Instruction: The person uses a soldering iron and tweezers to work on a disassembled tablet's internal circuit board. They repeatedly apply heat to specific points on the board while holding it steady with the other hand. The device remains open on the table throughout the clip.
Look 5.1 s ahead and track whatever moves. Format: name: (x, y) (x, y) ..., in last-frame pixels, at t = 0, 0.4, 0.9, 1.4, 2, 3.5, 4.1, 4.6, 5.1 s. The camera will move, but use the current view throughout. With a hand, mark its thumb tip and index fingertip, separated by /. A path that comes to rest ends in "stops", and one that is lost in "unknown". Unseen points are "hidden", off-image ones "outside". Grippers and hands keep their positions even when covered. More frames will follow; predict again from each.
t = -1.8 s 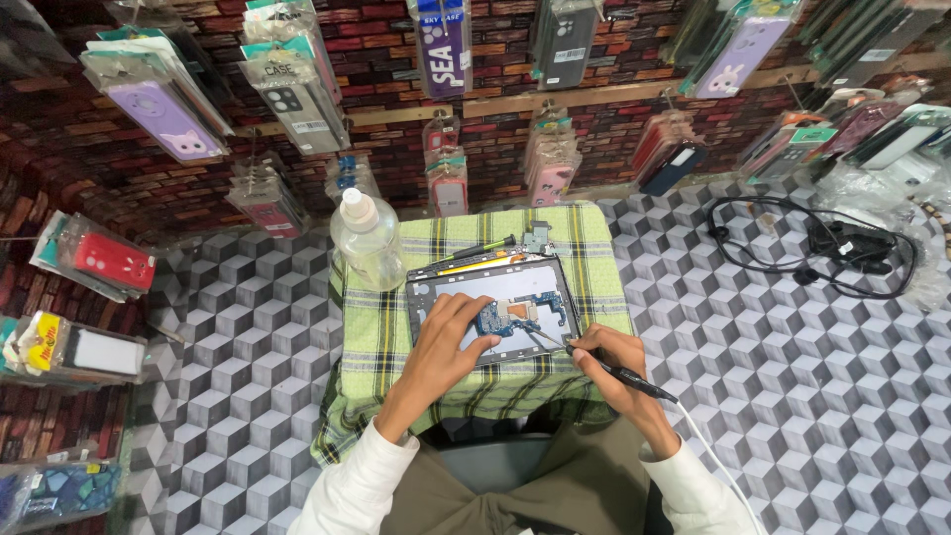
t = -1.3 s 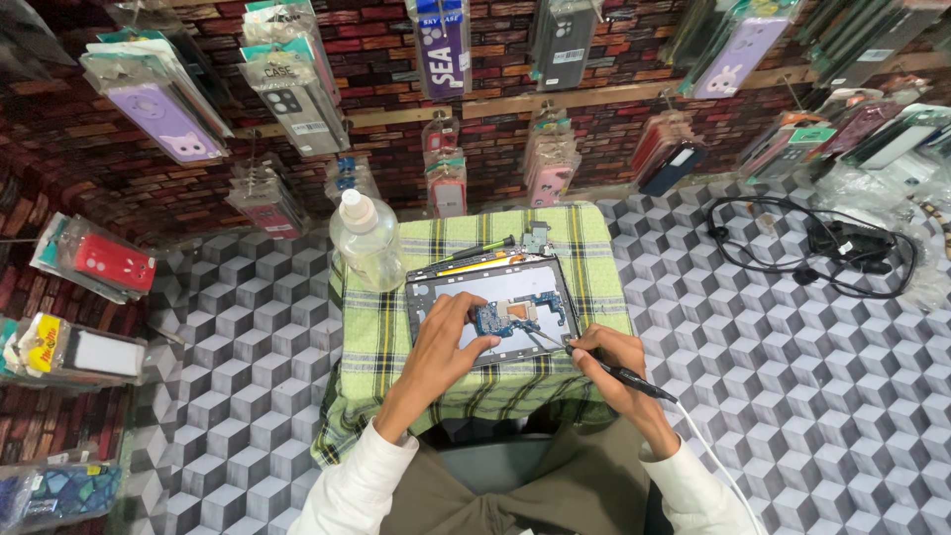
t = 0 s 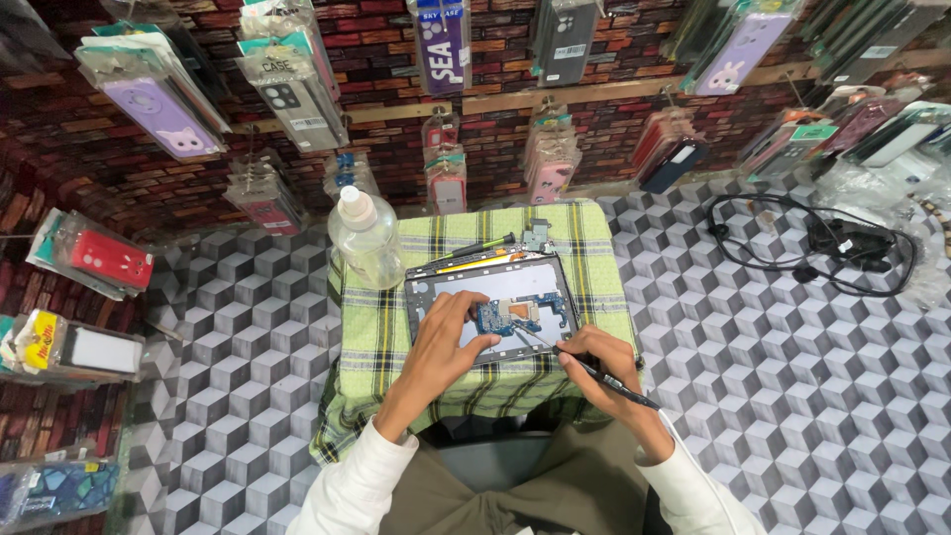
black soldering iron with white cord: (593, 370) (586, 372) (574, 376) (574, 374) (572, 373) (584, 376) (593, 374) (599, 373) (606, 369)
right hand: (563, 355)/(568, 351) (556, 357)/(564, 353) (548, 360)/(552, 353) (547, 361)/(550, 352) (545, 363)/(549, 352) (558, 361)/(563, 355) (565, 359)/(573, 356) (572, 358)/(581, 356) (577, 353)/(583, 354)

